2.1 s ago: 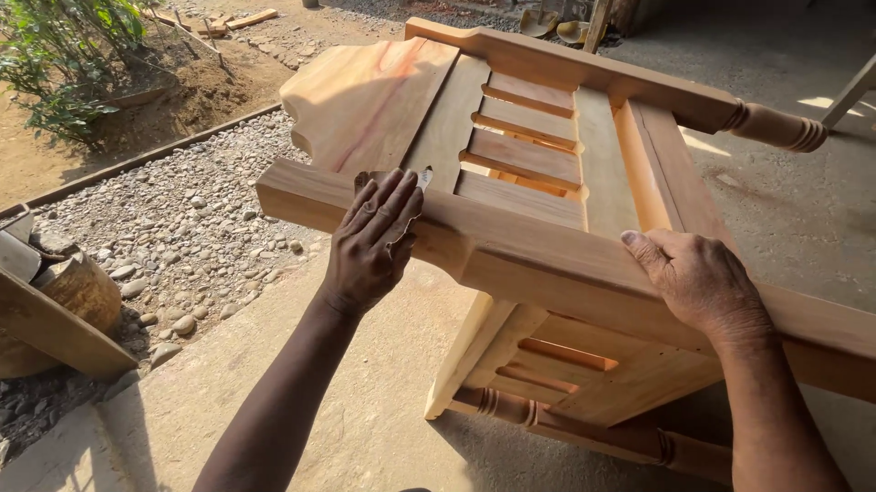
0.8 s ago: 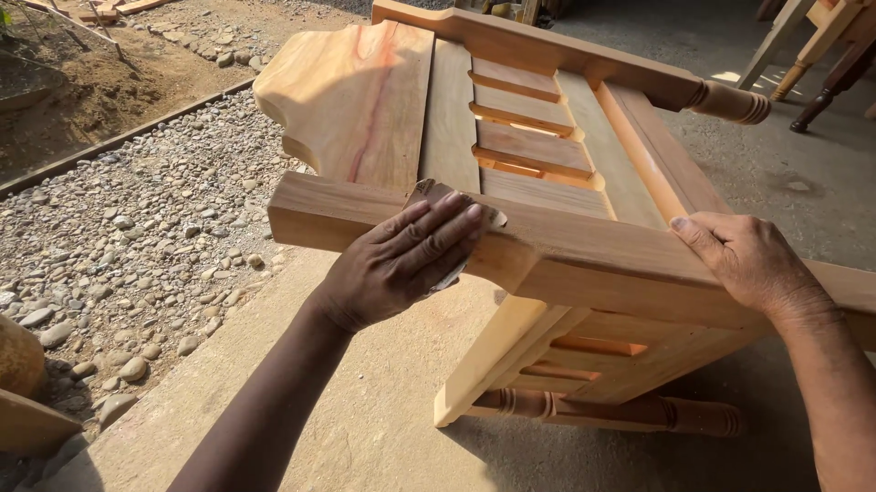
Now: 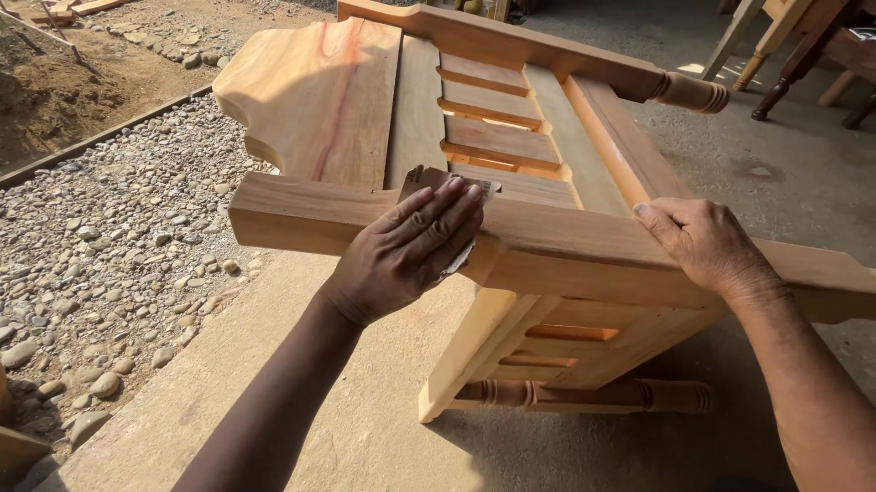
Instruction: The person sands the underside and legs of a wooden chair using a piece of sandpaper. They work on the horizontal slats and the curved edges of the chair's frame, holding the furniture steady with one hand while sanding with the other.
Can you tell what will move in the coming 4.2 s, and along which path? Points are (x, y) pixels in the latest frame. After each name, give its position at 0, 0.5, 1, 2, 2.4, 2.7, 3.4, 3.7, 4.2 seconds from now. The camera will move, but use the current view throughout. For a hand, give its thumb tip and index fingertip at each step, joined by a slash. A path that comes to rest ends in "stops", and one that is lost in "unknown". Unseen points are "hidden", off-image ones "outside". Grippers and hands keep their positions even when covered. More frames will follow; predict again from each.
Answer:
piece of sandpaper: (449, 208) (421, 200) (423, 193) (441, 175) hidden hidden hidden (598, 263) (576, 207)
left hand: (460, 246)/(484, 208) (421, 247)/(434, 203) (424, 221)/(418, 191) (431, 193)/(422, 200) (446, 181)/(419, 184) (466, 183)/(437, 197) (527, 193)/(500, 216) (594, 301)/(597, 257) (577, 231)/(562, 209)
right hand: (641, 207)/(646, 215) (638, 209)/(640, 219) (638, 209)/(641, 215) (643, 217)/(653, 240) (641, 220)/(654, 248) (641, 220)/(657, 246) (643, 216)/(656, 246) (640, 218)/(653, 249) (652, 216)/(660, 239)

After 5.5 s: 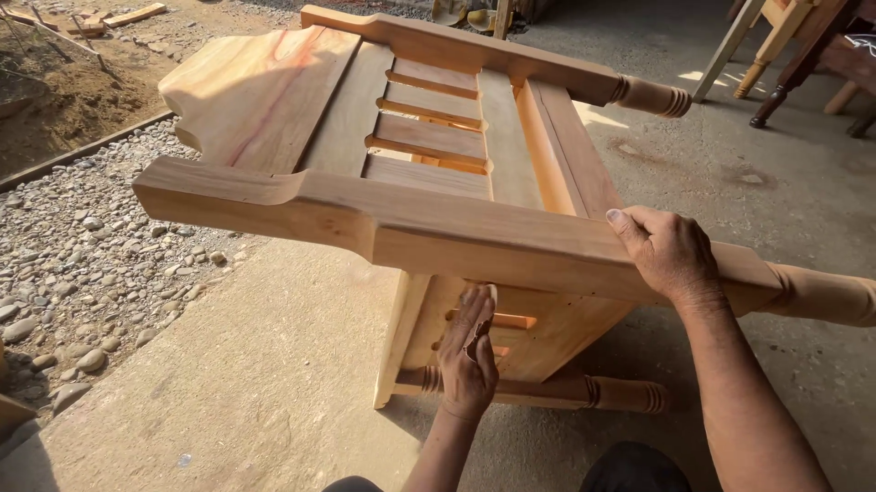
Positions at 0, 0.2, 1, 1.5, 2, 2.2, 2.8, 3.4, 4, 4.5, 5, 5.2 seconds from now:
piece of sandpaper: (482, 317) (497, 340) (552, 321) (409, 221) (530, 259) (420, 213) (513, 243) (447, 214) (394, 216) (405, 214) (431, 225) (478, 243)
left hand: (474, 325)/(478, 294) (455, 342)/(481, 326) (452, 323)/(449, 325) (384, 268)/(411, 280) (378, 273)/(403, 281) (379, 273)/(404, 279) (386, 280)/(391, 279) (385, 275)/(408, 278) (392, 280)/(395, 277) (381, 273)/(391, 300) (376, 274)/(405, 283) (372, 276)/(398, 287)
right hand: (612, 217)/(620, 221) (634, 254)/(635, 241) (577, 329)/(558, 287) (391, 254)/(407, 184) (537, 274)/(528, 248) (418, 240)/(402, 205) (485, 259)/(475, 244) (445, 253)/(425, 223) (408, 243)/(382, 204) (405, 242)/(386, 204) (417, 251)/(410, 221) (480, 258)/(464, 228)

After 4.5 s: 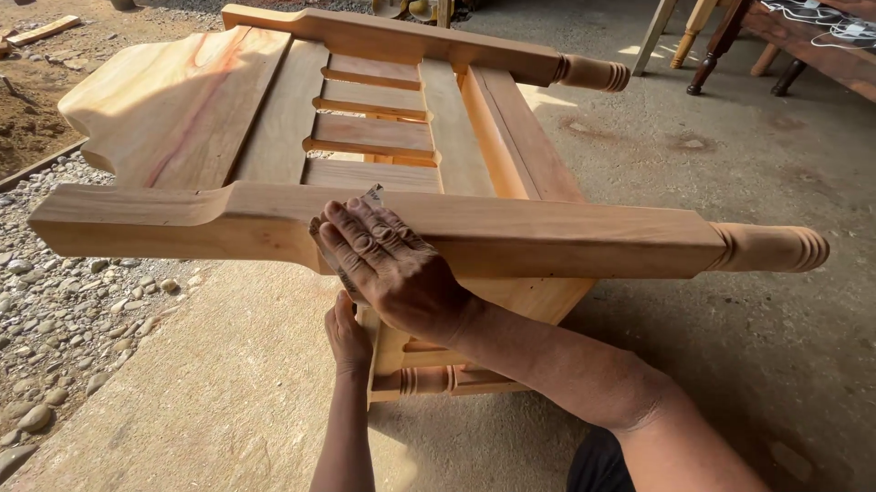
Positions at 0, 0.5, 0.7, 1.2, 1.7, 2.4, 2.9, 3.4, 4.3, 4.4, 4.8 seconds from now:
piece of sandpaper: (349, 230) (381, 237) (435, 248) (500, 250) (556, 257) (443, 263) (379, 245) (528, 252) (502, 245) (566, 240) (582, 245)
left hand: (342, 290)/(358, 316) (335, 294)/(369, 297) (332, 296)/(363, 302) (339, 295)/(369, 306) (342, 300)/(366, 309) (344, 296)/(362, 301) (356, 304)/(348, 293) (332, 300)/(360, 312) (329, 297)/(344, 287) (341, 298)/(343, 293) (337, 295)/(345, 292)
right hand: (354, 260)/(325, 222) (371, 267)/(355, 236) (440, 264)/(417, 235) (500, 262)/(479, 244) (540, 273)/(528, 261) (457, 268)/(428, 261) (392, 267)/(361, 256) (512, 265)/(502, 256) (498, 270)/(493, 247) (565, 263)/(561, 236) (572, 265)/(567, 241)

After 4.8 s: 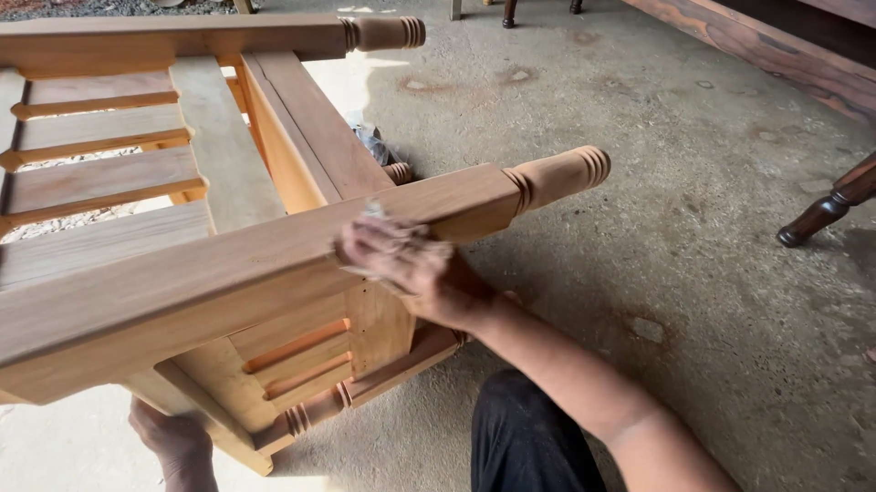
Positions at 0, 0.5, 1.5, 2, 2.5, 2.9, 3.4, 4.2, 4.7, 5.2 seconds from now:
piece of sandpaper: (372, 241) (290, 264) (198, 304) outside outside outside outside outside outside outside
left hand: (152, 385)/(171, 372) (160, 381)/(174, 374) (156, 389)/(201, 369) stops
right hand: (372, 263)/(351, 243) (299, 283)/(273, 285) (198, 343)/(146, 332) outside outside outside outside outside (8, 421)/outside outside

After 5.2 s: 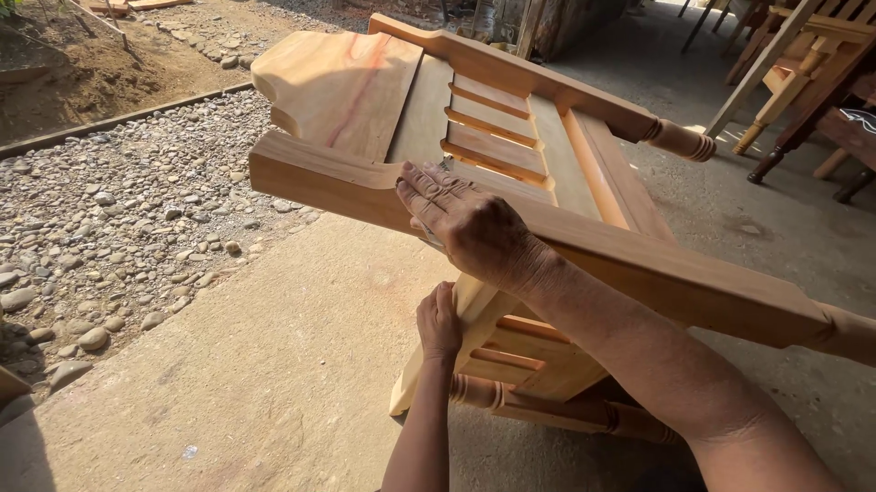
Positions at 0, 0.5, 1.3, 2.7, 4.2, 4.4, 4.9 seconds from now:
piece of sandpaper: (430, 200) (451, 196) (446, 209) (396, 201) (256, 139) (315, 170) (300, 159)
right hand: (423, 224)/(403, 185) (450, 232)/(428, 200) (458, 230)/(425, 206) (392, 228)/(363, 199) (259, 156)/(263, 153) (297, 191)/(283, 169) (276, 157)/(277, 149)

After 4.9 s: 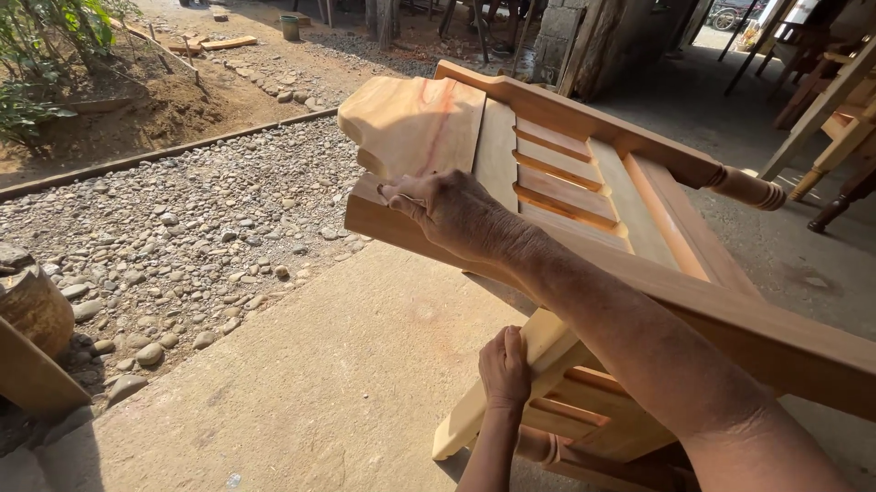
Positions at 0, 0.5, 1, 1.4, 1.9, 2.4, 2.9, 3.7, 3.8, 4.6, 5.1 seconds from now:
piece of sandpaper: (397, 194) (393, 193) (390, 193) (375, 185) (425, 203) (475, 222) (456, 210) (410, 216) (378, 195) (475, 236) (515, 394)
left hand: (511, 326)/(523, 341) (509, 324)/(514, 352) (510, 327)/(519, 353) (510, 327)/(514, 356) (513, 329)/(524, 350) (515, 329)/(521, 353) (516, 327)/(524, 352) (512, 329)/(522, 353) (512, 329)/(522, 355) (503, 331)/(511, 342) (477, 404)/(511, 394)
right hand: (378, 192)/(374, 183) (368, 187)/(379, 195) (396, 202)/(394, 197) (374, 194)/(383, 197) (419, 207)/(414, 196) (478, 240)/(462, 227) (451, 230)/(445, 198) (414, 247)/(387, 218) (383, 231)/(352, 202) (474, 270)/(457, 243) (499, 406)/(513, 404)

